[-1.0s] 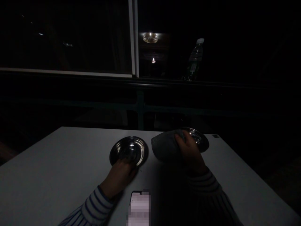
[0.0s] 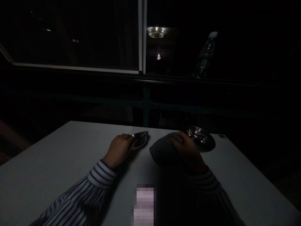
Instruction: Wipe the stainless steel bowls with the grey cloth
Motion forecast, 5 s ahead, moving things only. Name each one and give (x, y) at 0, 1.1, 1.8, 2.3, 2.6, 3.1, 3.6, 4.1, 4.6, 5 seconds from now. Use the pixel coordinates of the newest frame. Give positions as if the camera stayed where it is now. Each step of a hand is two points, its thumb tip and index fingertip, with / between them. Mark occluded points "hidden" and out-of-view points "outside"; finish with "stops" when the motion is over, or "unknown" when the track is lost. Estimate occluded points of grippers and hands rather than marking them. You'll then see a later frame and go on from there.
stainless steel bowl: (136, 141) (139, 137) (139, 137) (143, 139) (143, 140) (144, 140) (145, 143) (148, 144) (146, 142) (144, 140)
grey cloth: (164, 150) (152, 136) (150, 136) (150, 139) (149, 142) (149, 144) (149, 147) (158, 143) (153, 144) (154, 136)
left hand: (135, 142)/(134, 142) (139, 127)/(141, 129) (139, 128)/(143, 130) (142, 130)/(147, 134) (142, 130)/(146, 137) (140, 126)/(147, 138) (140, 126)/(146, 142) (143, 129)/(144, 142) stops
right hand: (171, 138)/(170, 138) (144, 146)/(142, 136) (145, 145)/(144, 134) (147, 145)/(146, 134) (146, 146)/(144, 136) (147, 146)/(147, 135) (146, 147)/(146, 137) (157, 141)/(156, 132) (150, 147)/(149, 137) (145, 151)/(142, 140)

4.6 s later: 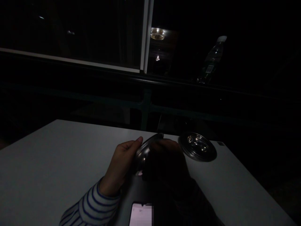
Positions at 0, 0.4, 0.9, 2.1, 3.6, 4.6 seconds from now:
grey cloth: (155, 156) (157, 146) (156, 146) (160, 153) (157, 145) (156, 153)
right hand: (151, 159)/(151, 146) (146, 165)/(143, 151) (145, 167)/(140, 153) (156, 154)/(155, 142) (147, 162)/(145, 149) (149, 162)/(148, 150)

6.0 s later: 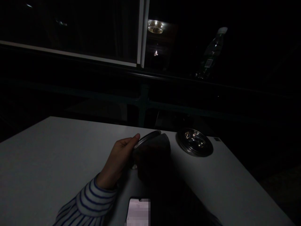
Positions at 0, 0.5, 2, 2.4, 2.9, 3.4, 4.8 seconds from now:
grey cloth: (154, 145) (153, 144) (155, 147) (157, 150) stops
right hand: (141, 160)/(138, 151) (140, 162)/(138, 151) (144, 160)/(143, 145) (154, 152)/(152, 140) (153, 152)/(151, 141) (152, 152)/(151, 140) (156, 148)/(154, 138)

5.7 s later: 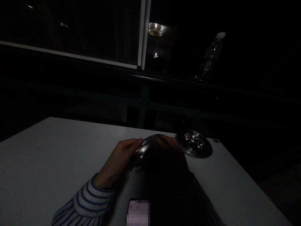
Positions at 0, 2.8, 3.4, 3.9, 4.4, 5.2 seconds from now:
stainless steel bowl: (146, 153) (145, 148) (147, 154) (147, 153) (147, 150) (146, 145)
grey cloth: (157, 154) (151, 151) (155, 156) (164, 151) (159, 151) (157, 142)
left hand: (145, 141)/(146, 150) (141, 137)/(142, 147) (142, 137)/(140, 152) (140, 136)/(135, 149) (142, 136)/(137, 149) (139, 136)/(141, 143)
right hand: (154, 150)/(152, 141) (148, 156)/(147, 144) (149, 157)/(150, 144) (162, 146)/(157, 139) (154, 152)/(153, 142) (144, 159)/(141, 149)

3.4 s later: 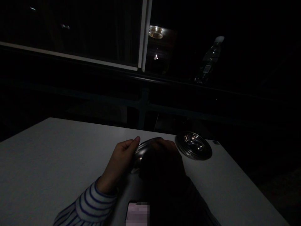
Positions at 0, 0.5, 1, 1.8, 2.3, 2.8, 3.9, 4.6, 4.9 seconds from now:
stainless steel bowl: (146, 155) (147, 154) (146, 151) (145, 146) (146, 145) (149, 151) (148, 151) (148, 147) (147, 150)
grey cloth: (154, 157) (163, 152) (158, 152) (156, 144) (156, 145) (163, 150) (158, 148) (157, 143) (159, 145)
left hand: (142, 138)/(140, 153) (140, 137)/(135, 151) (141, 137)/(136, 151) (139, 137)/(141, 144) (143, 140)/(148, 145) (140, 136)/(140, 150) (142, 138)/(139, 153) (139, 138)/(145, 145) (140, 137)/(145, 144)
right hand: (148, 158)/(149, 145) (161, 147)/(157, 140) (153, 153)/(152, 143) (143, 161)/(140, 150) (151, 155)/(149, 144) (159, 151)/(156, 142) (151, 156)/(149, 145) (142, 161)/(138, 152) (147, 157)/(147, 144)

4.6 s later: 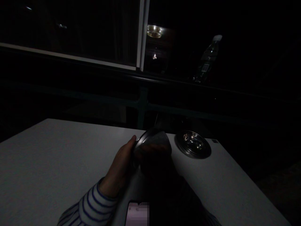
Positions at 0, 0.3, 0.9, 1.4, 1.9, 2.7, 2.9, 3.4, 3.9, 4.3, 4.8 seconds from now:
grey cloth: (156, 143) (159, 145) (154, 147) (151, 150) (155, 149) (154, 147) (158, 148) (158, 148) (158, 145) (155, 149) (154, 149)
left hand: (139, 138)/(145, 145) (140, 137)/(144, 144) (138, 137)/(143, 142) (140, 138)/(141, 148) (141, 138)/(139, 151) (142, 139)/(140, 151) (142, 138)/(143, 150) (142, 138)/(144, 148) (142, 141)/(146, 143) (141, 138)/(144, 148) (142, 139)/(143, 149)
right hand: (142, 161)/(138, 152) (147, 157)/(147, 143) (140, 162)/(136, 153) (145, 158)/(144, 146) (151, 153)/(149, 144) (141, 161)/(138, 151) (151, 153)/(151, 142) (154, 149)/(153, 138) (155, 148)/(154, 138) (150, 155)/(149, 143) (149, 156)/(148, 144)

